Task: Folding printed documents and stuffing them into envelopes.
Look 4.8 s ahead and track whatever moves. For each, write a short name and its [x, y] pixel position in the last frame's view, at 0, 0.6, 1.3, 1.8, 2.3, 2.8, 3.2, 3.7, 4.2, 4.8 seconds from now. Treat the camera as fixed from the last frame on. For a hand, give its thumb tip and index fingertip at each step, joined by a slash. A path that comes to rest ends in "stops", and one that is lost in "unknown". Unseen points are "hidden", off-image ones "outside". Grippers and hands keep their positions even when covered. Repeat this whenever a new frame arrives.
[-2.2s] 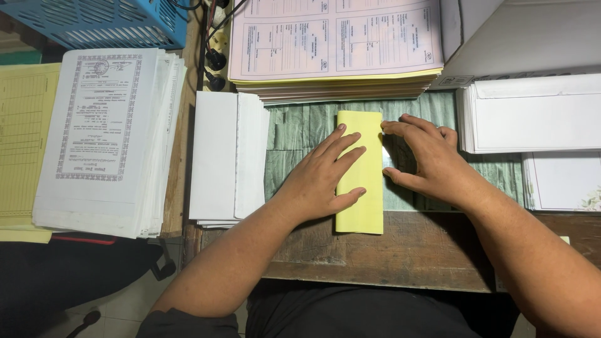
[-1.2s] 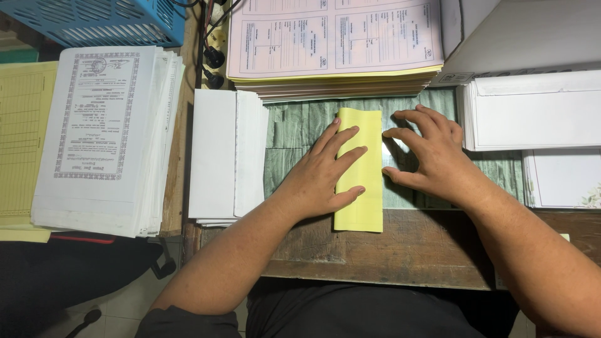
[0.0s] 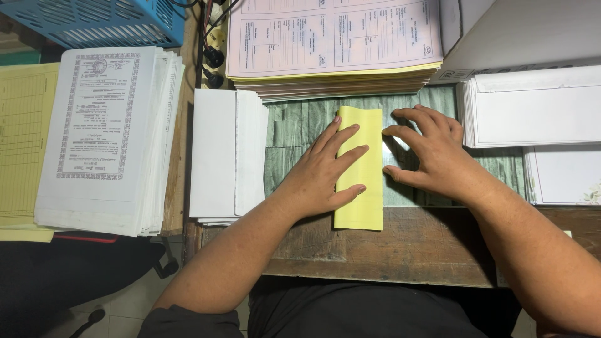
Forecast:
left hand: [362, 190]/[365, 150] [362, 190]/[366, 149] [358, 190]/[363, 149] [360, 193]/[362, 150] [364, 192]/[348, 133] [345, 207]/[342, 151] [342, 294]/[330, 257] [385, 204]/[373, 148] [394, 204]/[367, 138] [393, 209]/[377, 143]
right hand: [387, 171]/[385, 134] [389, 167]/[388, 126] [360, 180]/[368, 125] [365, 192]/[365, 132] [369, 216]/[365, 132] [369, 218]/[367, 134] [374, 215]/[366, 131] [373, 212]/[366, 132] [473, 143]/[469, 103] [523, 148]/[523, 127]

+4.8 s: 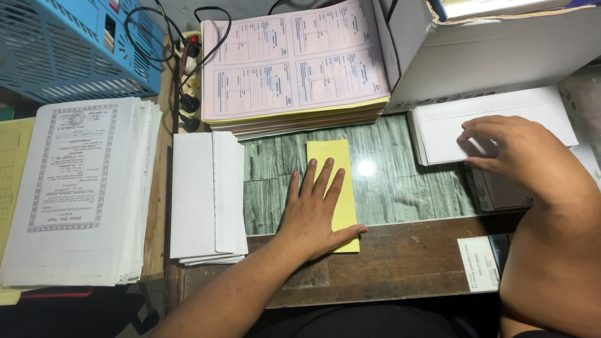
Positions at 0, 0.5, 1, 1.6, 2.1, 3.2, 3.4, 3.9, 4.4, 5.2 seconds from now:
folded yellow paper: [333, 196] [333, 196] [333, 197] [335, 232] [335, 232] hidden hidden [358, 169] [360, 177] [358, 167]
white envelope: [494, 125] [494, 125] [377, 187] [344, 176] [339, 191] [339, 200] [337, 202] [335, 208] [335, 211] [328, 206]
left hand: [366, 228]/[342, 169] [365, 227]/[342, 169] [369, 241]/[351, 184] [356, 212]/[342, 188] [335, 196]/[317, 178] [356, 232]/[286, 147] [348, 225]/[284, 146] [338, 222]/[296, 144] [338, 225]/[306, 145] [325, 212]/[290, 136]
right hand: [468, 163]/[464, 145] [470, 158]/[463, 154] [366, 213]/[361, 204] [350, 205]/[348, 181] [365, 204]/[352, 175] [388, 240]/[339, 182] [388, 243]/[337, 187] [360, 187]/[347, 154] [345, 209]/[350, 151] [373, 169]/[383, 119]

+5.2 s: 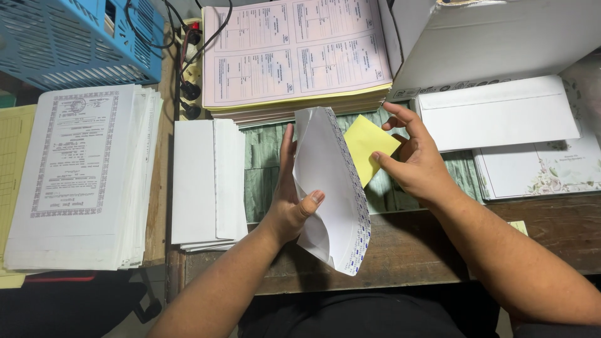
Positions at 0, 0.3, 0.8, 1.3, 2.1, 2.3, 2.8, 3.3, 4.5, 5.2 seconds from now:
folded yellow paper: [362, 155] [361, 162] [359, 173] [418, 129] [418, 125] [404, 136] [384, 153] [383, 156] [385, 160] [381, 168]
white envelope: [332, 190] [334, 196] [333, 201] [318, 166] [315, 165] [317, 164] [313, 166] stops
left hand: [328, 196]/[294, 121] [334, 206]/[305, 125] [338, 211]/[316, 129] [321, 173]/[264, 127] [332, 178]/[262, 127] [331, 178]/[265, 127] [334, 183]/[263, 129] [337, 188]/[262, 130] [334, 186]/[258, 131] [339, 191]/[264, 131]
right hand: [376, 156]/[387, 105] [375, 155]/[387, 107] [359, 172]/[374, 116] [407, 133]/[474, 86] [400, 161]/[446, 102] [381, 172]/[411, 105] [371, 185]/[382, 123] [373, 181]/[379, 129] [381, 185]/[382, 128] [377, 188]/[373, 142]

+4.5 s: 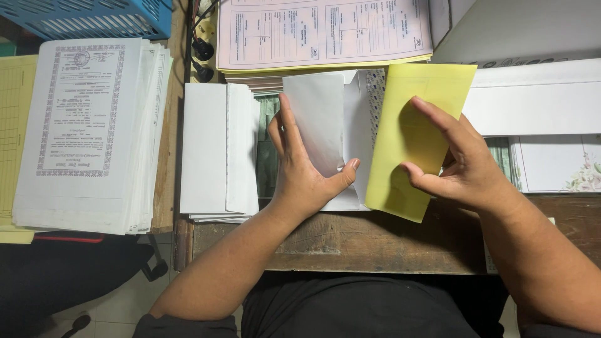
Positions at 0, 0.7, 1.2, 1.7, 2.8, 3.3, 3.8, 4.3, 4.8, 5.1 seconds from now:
folded yellow paper: [417, 141] [411, 149] [404, 151] [395, 149] hidden hidden hidden hidden hidden hidden
white envelope: [332, 142] [335, 145] [340, 147] [344, 151] [368, 163] [346, 130] [350, 136] [351, 136] [340, 140] [337, 138]
left hand: [356, 165]/[278, 98] [361, 171]/[285, 98] [372, 182]/[294, 101] [343, 147]/[313, 106] [369, 169]/[339, 117] [338, 143]/[317, 111] [366, 151]/[320, 117] [355, 144]/[324, 116] [372, 185]/[323, 103] [358, 179]/[333, 112]
right hand: [407, 169]/[419, 104] [403, 171]/[406, 119] [400, 165]/[398, 123] [395, 157]/[435, 78] [392, 148]/[401, 114] [383, 158]/[379, 125] [375, 164]/[377, 130] [396, 135]/[395, 139] [380, 182]/[357, 134] [383, 190]/[358, 140]

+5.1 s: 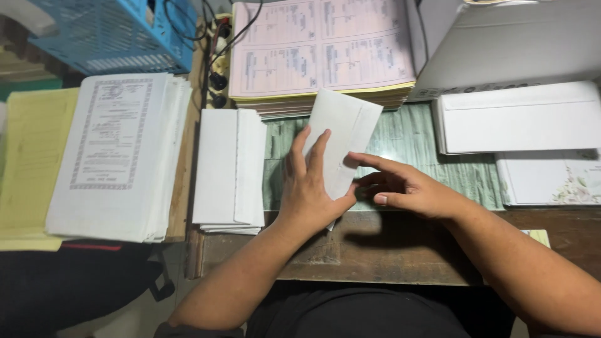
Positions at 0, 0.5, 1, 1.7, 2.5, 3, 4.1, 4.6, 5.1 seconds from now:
white envelope: [333, 155] [227, 163] stops
pink printed form: [319, 41] [319, 41] [319, 41] [321, 48] [324, 61] [318, 63] [338, 74] [400, 176] [377, 184]
left hand: [352, 191]/[327, 132] [260, 177]/[233, 149] [287, 173]/[269, 136] [327, 99]/[333, 90] [328, 99]/[333, 104] [316, 97]/[317, 99] [343, 98]/[347, 100] [383, 234]/[396, 231] [356, 191]/[369, 161]
right hand: [373, 199]/[351, 156] [369, 199]/[349, 169] [368, 197]/[351, 172] [377, 197]/[357, 172] [389, 158]/[383, 148] [391, 151]/[387, 140] [395, 148]/[406, 117] [449, 159]/[455, 138] [425, 147]/[425, 136]

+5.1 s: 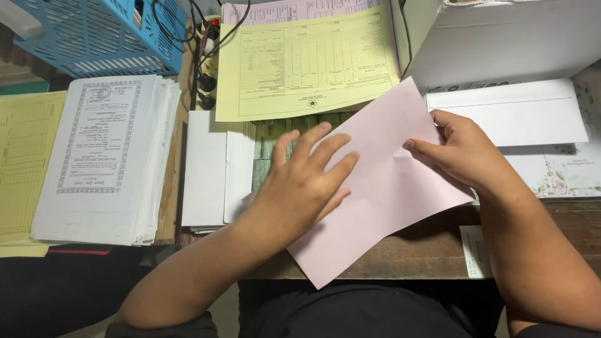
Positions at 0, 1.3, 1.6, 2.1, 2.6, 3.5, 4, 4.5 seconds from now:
pink printed form: [362, 180] [331, 182] [326, 183] [326, 183] [327, 183] [325, 181] [325, 181] [319, 179]
yellow printed form: [307, 66] [307, 66] [307, 66] [307, 66] [307, 66] [303, 47] stops
left hand: [341, 187]/[352, 157] [342, 199]/[345, 162] [350, 201]/[353, 159] [355, 203]/[352, 167] [356, 205]/[350, 170] [354, 206]/[351, 165] [353, 204]/[345, 168] [330, 191]/[330, 131]
right hand: [408, 143]/[408, 133] [360, 164]/[355, 149] [371, 146]/[370, 107] [352, 143]/[344, 99] [347, 121]/[338, 88] [330, 124]/[329, 84] [347, 148]/[348, 125] [355, 191]/[345, 163]

